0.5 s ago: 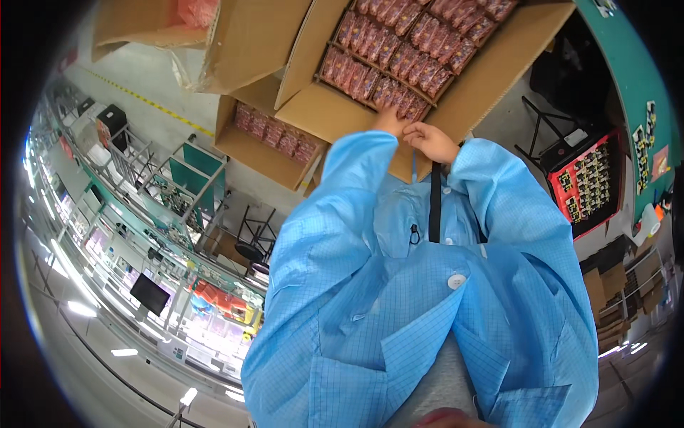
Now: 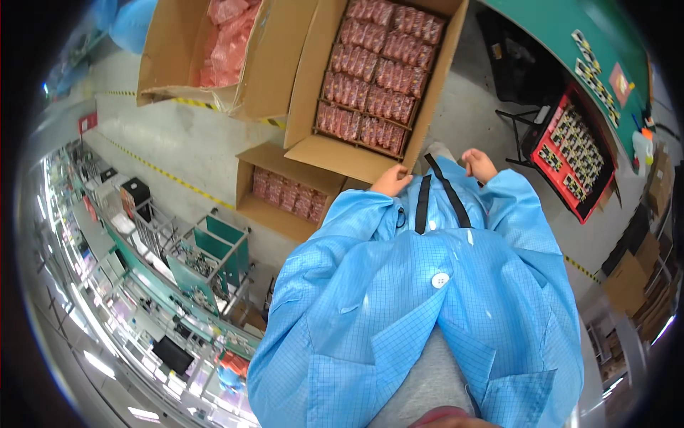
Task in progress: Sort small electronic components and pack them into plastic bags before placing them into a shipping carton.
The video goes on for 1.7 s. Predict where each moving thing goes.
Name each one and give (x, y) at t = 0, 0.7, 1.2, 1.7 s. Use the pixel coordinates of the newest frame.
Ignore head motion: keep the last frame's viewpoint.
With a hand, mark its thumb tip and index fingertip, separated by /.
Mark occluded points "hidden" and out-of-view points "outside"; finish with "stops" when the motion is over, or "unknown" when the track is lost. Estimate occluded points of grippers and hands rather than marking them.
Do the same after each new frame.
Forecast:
left hand: (410, 173)/(406, 172) (455, 133)/(453, 133) (507, 132)/(496, 131) (531, 104)/(531, 103)
right hand: (466, 155)/(461, 160) (492, 214)/(485, 215) (521, 218)/(517, 216) (492, 226)/(488, 225)

